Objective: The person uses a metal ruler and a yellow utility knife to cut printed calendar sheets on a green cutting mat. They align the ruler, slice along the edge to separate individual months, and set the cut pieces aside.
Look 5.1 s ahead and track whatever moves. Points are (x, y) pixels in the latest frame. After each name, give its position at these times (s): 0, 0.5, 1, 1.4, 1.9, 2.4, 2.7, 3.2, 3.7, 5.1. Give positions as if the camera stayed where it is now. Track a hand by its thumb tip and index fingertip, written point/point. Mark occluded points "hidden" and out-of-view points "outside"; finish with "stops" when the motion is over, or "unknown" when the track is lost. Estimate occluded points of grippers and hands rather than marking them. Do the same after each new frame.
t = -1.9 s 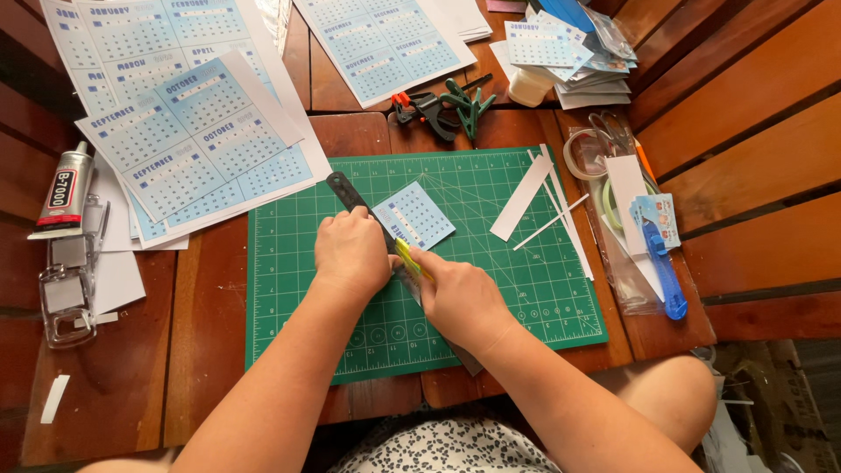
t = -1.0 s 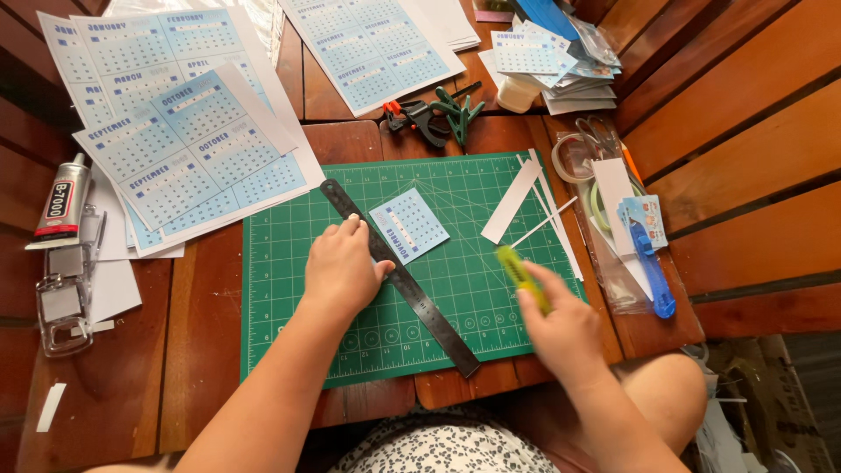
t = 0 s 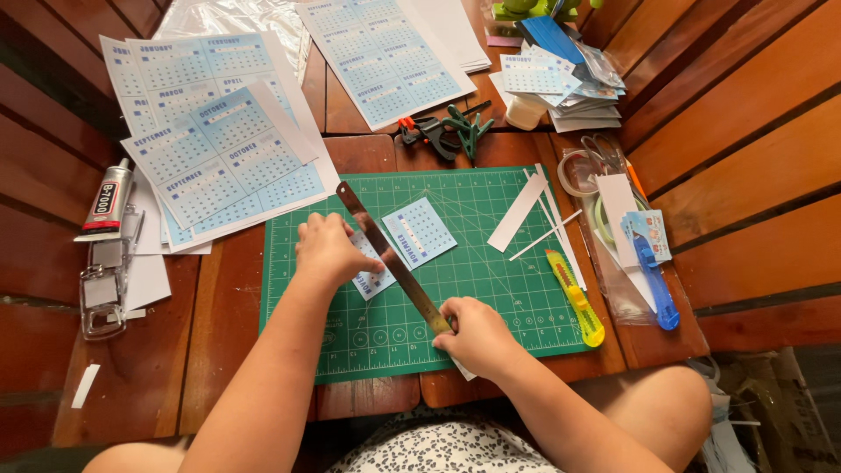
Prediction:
metal ruler: (402, 276) (524, 220) (519, 232) stops
November and December calendar cards: (369, 268) (377, 268) (411, 300) (417, 261) (407, 264) (394, 269) (391, 277) (175, 345) (152, 361) (125, 374)
left hand: (384, 272)/(348, 238) (368, 269)/(351, 228) (420, 282)/(421, 241) (379, 256)/(387, 242) (391, 269)/(354, 223) (382, 271)/(384, 252) (382, 273)/(387, 258) (172, 331)/(151, 288) (148, 352)/(116, 311) (282, 295)/(249, 266)
right hand: (438, 346)/(442, 324) (532, 285)/(541, 260) (435, 289)/(428, 253) (459, 264)/(463, 253) (446, 273)/(452, 258) (421, 271)/(422, 248) (420, 269)/(417, 257) (454, 246)/(440, 226) (438, 251)/(404, 212) (425, 237)/(425, 216)

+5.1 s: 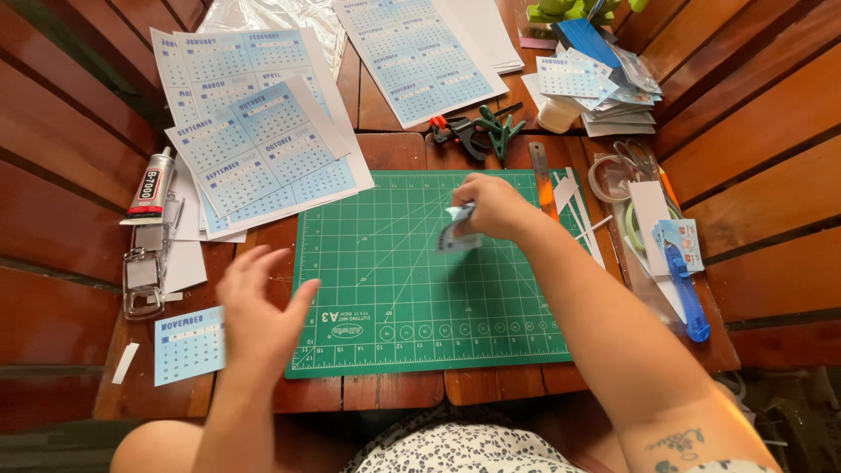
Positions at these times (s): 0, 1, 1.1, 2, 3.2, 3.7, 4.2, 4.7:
blue November calendar card: (459, 229) (381, 251) (319, 247) (250, 268) stops
September–October calendar sheet: (256, 146) (256, 146) (256, 146) (266, 143) (253, 110) (399, 220) (419, 268) (421, 273)
left hand: (318, 284)/(286, 254) (366, 263)/(368, 232) (309, 266)/(294, 228) (222, 155)/(178, 128) (197, 100)/(206, 101) (510, 246)/(533, 249) (450, 277)/(446, 244) (461, 278)/(454, 245)
right hand: (455, 235)/(456, 214) (433, 263)/(439, 234) (434, 264)/(442, 235) (423, 273)/(424, 256) (434, 260)/(439, 249) (513, 260)/(521, 232) (482, 274)/(491, 243) (548, 333)/(567, 300)

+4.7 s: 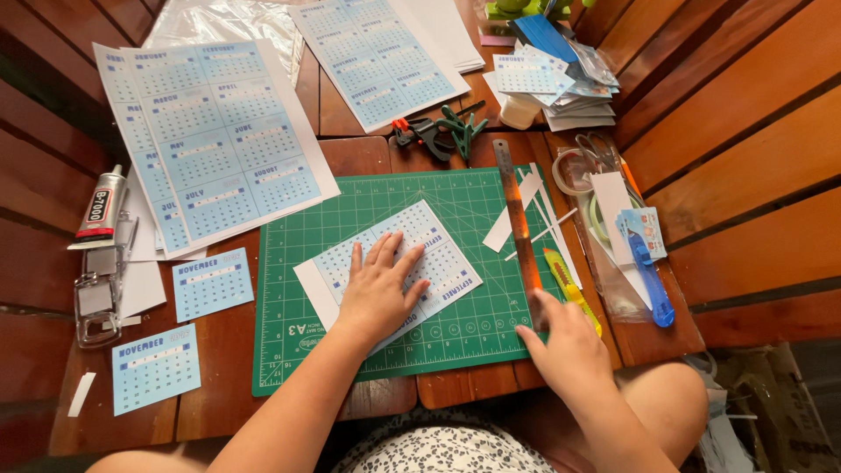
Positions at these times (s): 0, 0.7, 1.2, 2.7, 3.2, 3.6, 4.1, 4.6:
metal ruler: (523, 236) (524, 232) (522, 232) (458, 259) (456, 251) stops
left hand: (429, 280)/(422, 247) (430, 281)/(421, 250) (432, 280)/(422, 249) (450, 253)/(424, 212) stops
right hand: (520, 329)/(537, 295) (530, 313)/(547, 287) (536, 302)/(541, 284) (501, 324)/(495, 305) (500, 331)/(496, 311) stops

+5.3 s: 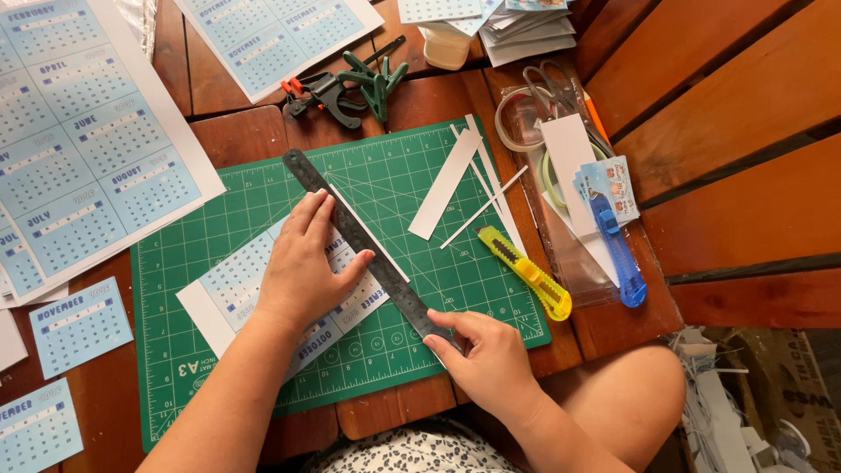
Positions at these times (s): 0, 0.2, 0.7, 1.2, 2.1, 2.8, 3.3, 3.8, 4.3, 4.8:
yellow utility knife: (526, 272) (526, 272) (526, 272) (526, 272) (523, 268) (380, 216) (352, 208) (347, 209) (346, 213) (357, 232)
left hand: (369, 254)/(329, 197) (369, 254)/(330, 197) (368, 253)/(329, 197) (369, 253)/(330, 196) (399, 286)/(329, 200) (395, 286)/(325, 201) (383, 263)/(330, 198) (389, 272)/(331, 197) stops
right hand: (428, 342)/(428, 315) (429, 341)/(428, 315) (428, 340)/(428, 314) (428, 340)/(428, 314) (510, 279)/(531, 251) (374, 226)/(375, 200) (353, 216)/(345, 186) (353, 218)/(341, 189) (357, 218)/(343, 195) (366, 239)/(355, 214)

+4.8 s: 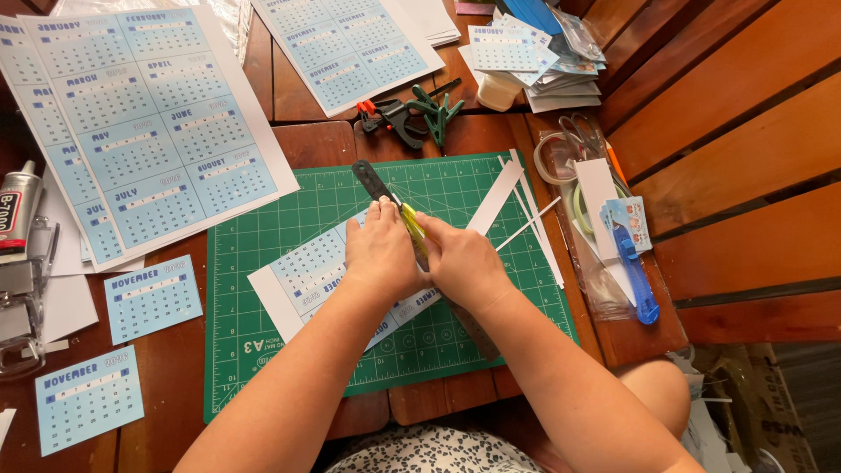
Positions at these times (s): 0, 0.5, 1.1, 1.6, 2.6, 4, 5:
metal ruler: (424, 259) (423, 257) (424, 255) (424, 255) (426, 259) (434, 251) (497, 274)
yellow utility knife: (419, 236) (439, 264) (464, 296) (473, 311) (459, 257) (496, 284) (504, 336)
September–October calendar sheet: (350, 277) (349, 278) (348, 278) (347, 277) (349, 278) (366, 288) (321, 265)
thin white paper offcut: hidden hidden hidden hidden (435, 226) (493, 219) (493, 219)
left hand: (443, 277)/(393, 205) (447, 281)/(391, 206) (450, 284)/(391, 206) (449, 286)/(396, 211) (450, 283)/(392, 205) (370, 211)/(367, 204) (358, 363)/(304, 311)
right hand: (428, 242)/(418, 220) (450, 274)/(438, 250) (480, 314)/(462, 286) (489, 330)/(475, 297) (456, 271)/(449, 238) (467, 329)/(479, 297) (502, 361)/(512, 298)

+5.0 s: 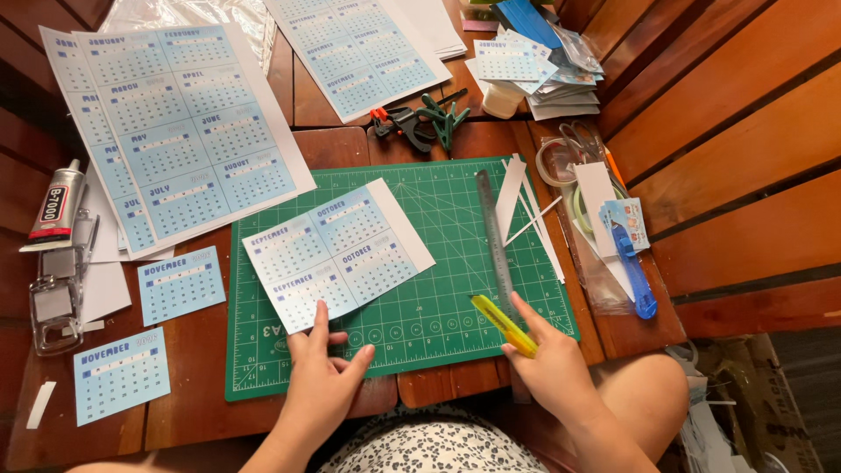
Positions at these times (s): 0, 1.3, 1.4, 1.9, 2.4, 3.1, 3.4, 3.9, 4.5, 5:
metal ruler: (501, 269) (477, 265) (454, 260) (406, 260) stops
yellow utility knife: (507, 327) (492, 313) (478, 305) (450, 297) (462, 327) (456, 333) stops
left hand: (369, 347)/(319, 300) (382, 242)/(373, 212) (376, 225)/(365, 194) (405, 249)/(375, 205) (406, 250)/(369, 201) stops
right hand: (505, 351)/(515, 292) (479, 338)/(490, 293) (467, 330)/(468, 289) (442, 321)/(443, 282) (460, 346)/(461, 311) (459, 348)/(460, 315) stops

